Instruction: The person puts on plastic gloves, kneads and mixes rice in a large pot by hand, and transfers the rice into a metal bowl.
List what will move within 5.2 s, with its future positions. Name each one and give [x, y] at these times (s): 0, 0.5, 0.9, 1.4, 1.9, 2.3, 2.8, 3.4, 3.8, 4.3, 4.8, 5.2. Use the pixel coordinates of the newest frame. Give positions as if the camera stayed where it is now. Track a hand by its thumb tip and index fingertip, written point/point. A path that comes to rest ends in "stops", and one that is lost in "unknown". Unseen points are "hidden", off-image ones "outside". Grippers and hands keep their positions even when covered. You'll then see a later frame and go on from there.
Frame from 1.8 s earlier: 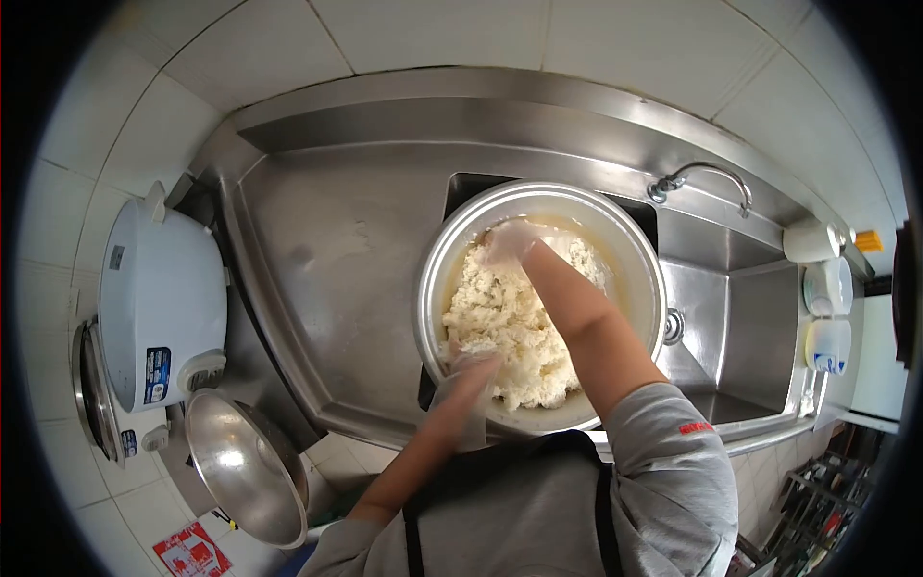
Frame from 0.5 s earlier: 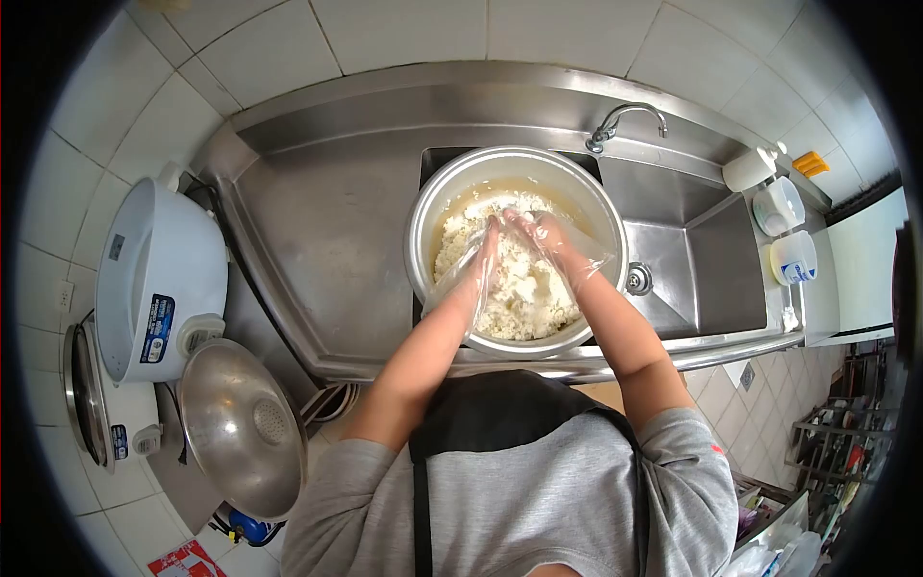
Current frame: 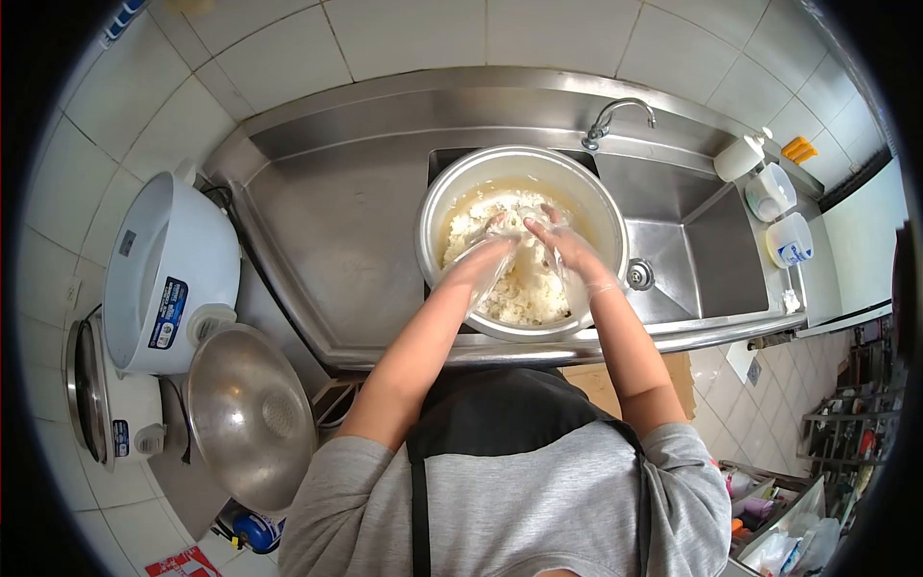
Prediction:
stainless steel colander bowl: [251, 417] [251, 417] [251, 417] [251, 417] [251, 417] [251, 417] [250, 420] [341, 290] [357, 272] stops
left hand: [521, 232]/[509, 222] [506, 206]/[483, 187] [457, 204]/[458, 191] [455, 211]/[463, 190] [450, 227]/[472, 197] [381, 268]/[408, 229] [294, 408]/[300, 382] [411, 308]/[418, 299] [418, 300]/[449, 289] [588, 270]/[585, 276] [509, 240]/[477, 243] [514, 238]/[492, 243]
right hand: [527, 223]/[548, 213] [498, 282]/[495, 289] [505, 275]/[502, 282] [523, 244]/[525, 235] [521, 225]/[508, 223] [545, 213]/[543, 195] [599, 165]/[585, 165] [643, 170]/[615, 163] [633, 187]/[588, 179] [603, 188]/[585, 182] [553, 217]/[558, 225] [531, 228]/[527, 239]

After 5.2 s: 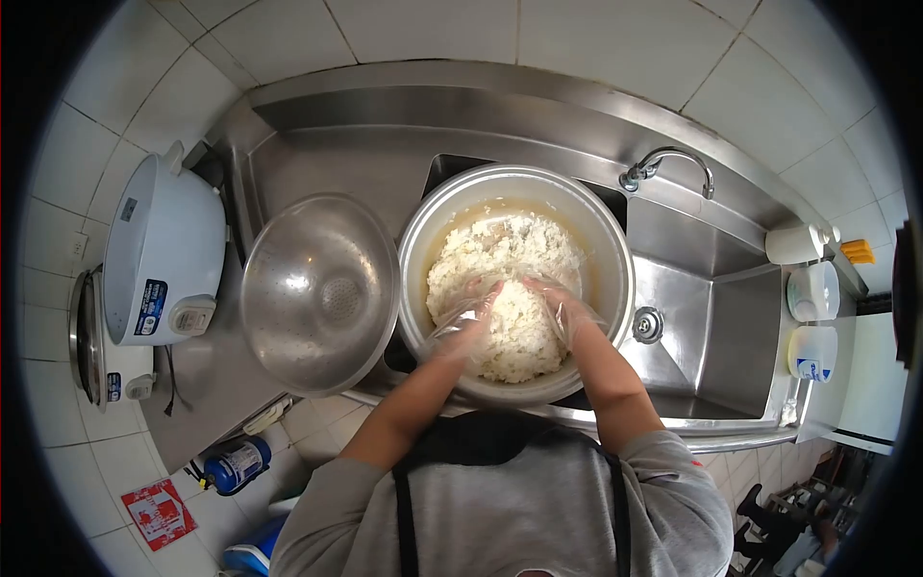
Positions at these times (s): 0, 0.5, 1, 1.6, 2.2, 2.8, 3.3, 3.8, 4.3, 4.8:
cooked white rice: [511, 300] [506, 288] [411, 261] [276, 306] [284, 315] [301, 335] [279, 342] [279, 342] [493, 293] [476, 298]
left hand: [499, 287]/[478, 280] [503, 286]/[495, 272] [403, 323]/[355, 251] [267, 296]/[271, 278] [261, 282]/[272, 269] [302, 303]/[287, 277] [238, 259]/[260, 255] [300, 295]/[293, 231] [456, 290]/[460, 298] [432, 282]/[434, 284]
right hand: [525, 277]/[523, 281] [520, 281]/[525, 270] [428, 293]/[450, 244] [271, 320]/[273, 277] [294, 315]/[293, 269] [292, 298]/[306, 259] [255, 365]/[263, 366] [387, 315]/[380, 321] [537, 220]/[541, 219] [426, 254]/[434, 257]

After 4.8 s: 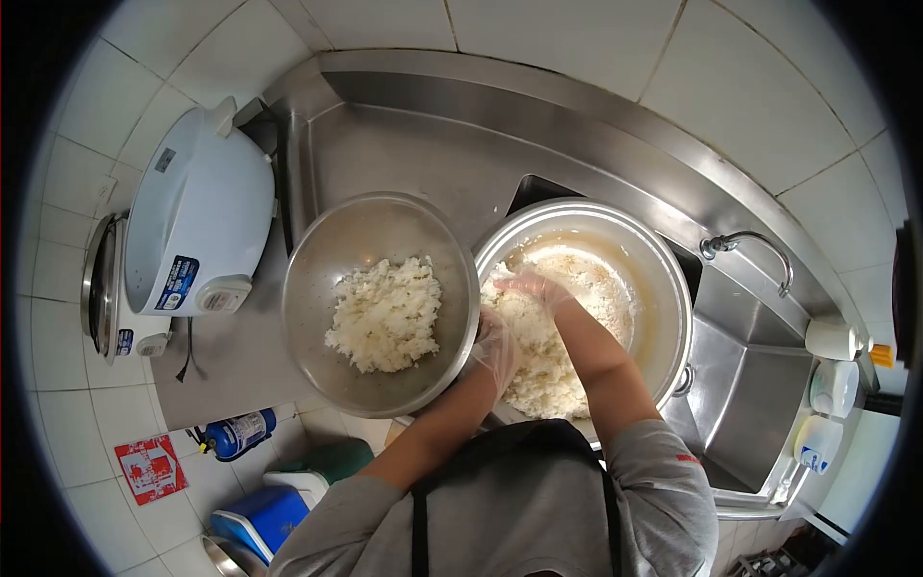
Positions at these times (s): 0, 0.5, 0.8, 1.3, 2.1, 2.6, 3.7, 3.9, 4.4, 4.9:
cooked white rice: [541, 339] [543, 335] [571, 336] [335, 325] [353, 319] [371, 327] [545, 347] [539, 350] [538, 350] [572, 306]
left hand: [499, 313]/[497, 311] [507, 312]/[526, 301] [530, 325]/[555, 302] [292, 320]/[334, 276] [307, 304]/[334, 283] [341, 294]/[325, 271] [424, 276]/[404, 259] [420, 266]/[394, 253] [399, 258]/[385, 249] [395, 320]/[390, 270]
right hand: [497, 281]/[501, 281] [533, 326]/[548, 304] [557, 353]/[589, 319] [329, 373]/[341, 291] [311, 314]/[322, 280] [312, 312]/[352, 268] [531, 321]/[537, 296] [500, 342]/[499, 318] [507, 328]/[500, 320] [601, 299]/[578, 281]

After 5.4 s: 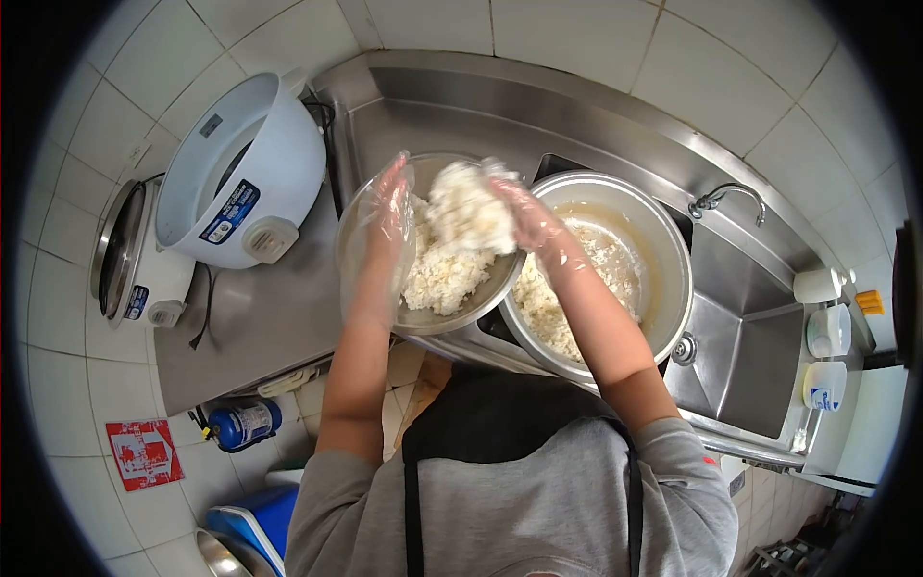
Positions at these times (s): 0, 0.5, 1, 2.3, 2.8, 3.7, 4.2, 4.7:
cooked white rice: [470, 211] [446, 248] [560, 299] [570, 290] [517, 194] [581, 314] [570, 309] [568, 306]
left hand: [404, 179]/[403, 158] [429, 258]/[407, 218] [405, 223]/[386, 228] [397, 218]/[383, 196] [392, 210]/[393, 194] [418, 222]/[410, 199] [415, 202]/[408, 207] [394, 211]/[393, 204]
right hand: [492, 178]/[473, 181] [591, 178]/[578, 184] [569, 231]/[580, 243] [575, 256]/[563, 255] [544, 166]/[520, 168] [604, 286]/[605, 289] [561, 316]/[554, 310] [564, 309]/[567, 290]

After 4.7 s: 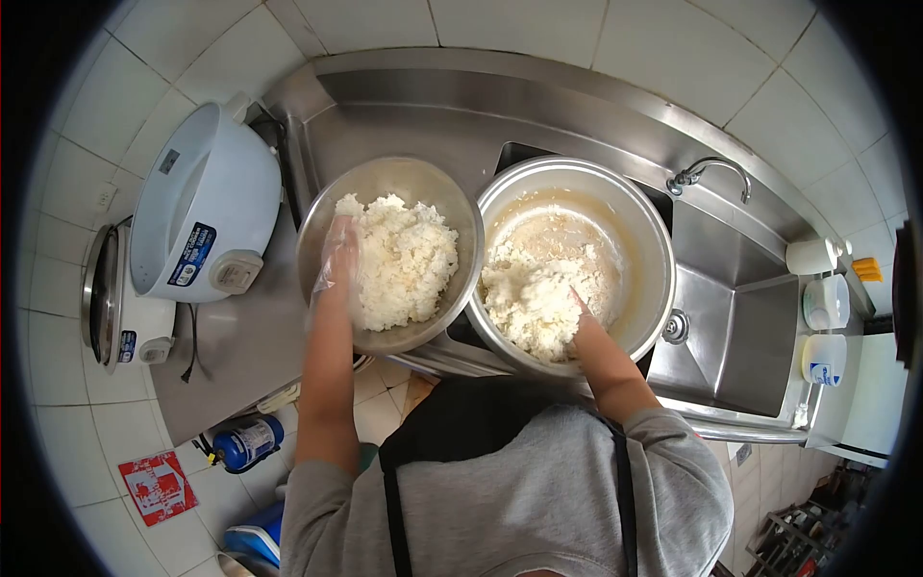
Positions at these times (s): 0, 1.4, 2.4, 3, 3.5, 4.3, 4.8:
cooked white rice: [545, 300] [373, 251] [398, 263] [543, 300] [532, 301] [520, 307] [544, 263]
left hand: [351, 227]/[350, 219] [354, 246]/[353, 227] [417, 265]/[372, 222] [435, 259]/[404, 214] [435, 260]/[406, 216] [435, 259]/[405, 215] [388, 234]/[361, 205]
right hand: [540, 306]/[542, 284] [373, 237]/[375, 206] [476, 212]/[483, 176] [567, 272]/[570, 265] [518, 288]/[519, 266] [489, 293]/[482, 287] [563, 238]/[542, 233]

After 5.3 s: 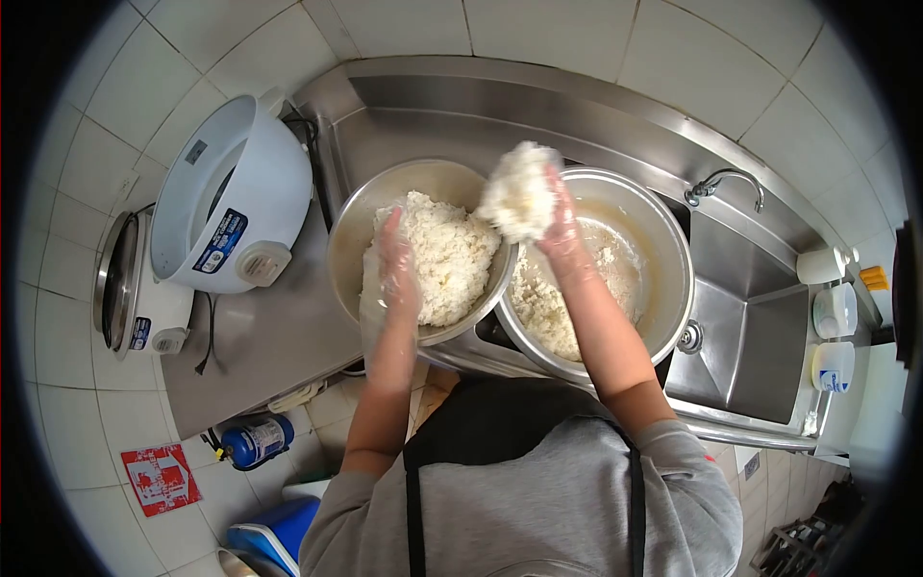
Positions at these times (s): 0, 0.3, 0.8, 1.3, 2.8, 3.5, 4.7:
cooked white rice: [519, 193] [434, 267] [579, 306] [560, 317] [513, 207] [429, 255] [549, 313]
left hand: [416, 240]/[403, 210] [425, 237]/[406, 205] [403, 244]/[384, 219] [401, 222]/[390, 216] [448, 263]/[421, 220] [458, 271]/[431, 223] [407, 202]/[377, 227]
right hand: [551, 162]/[512, 161] [450, 207]/[447, 183] [604, 266]/[615, 261] [568, 335]/[561, 325] [547, 173]/[508, 163] [477, 230]/[472, 213] [526, 311]/[512, 292]

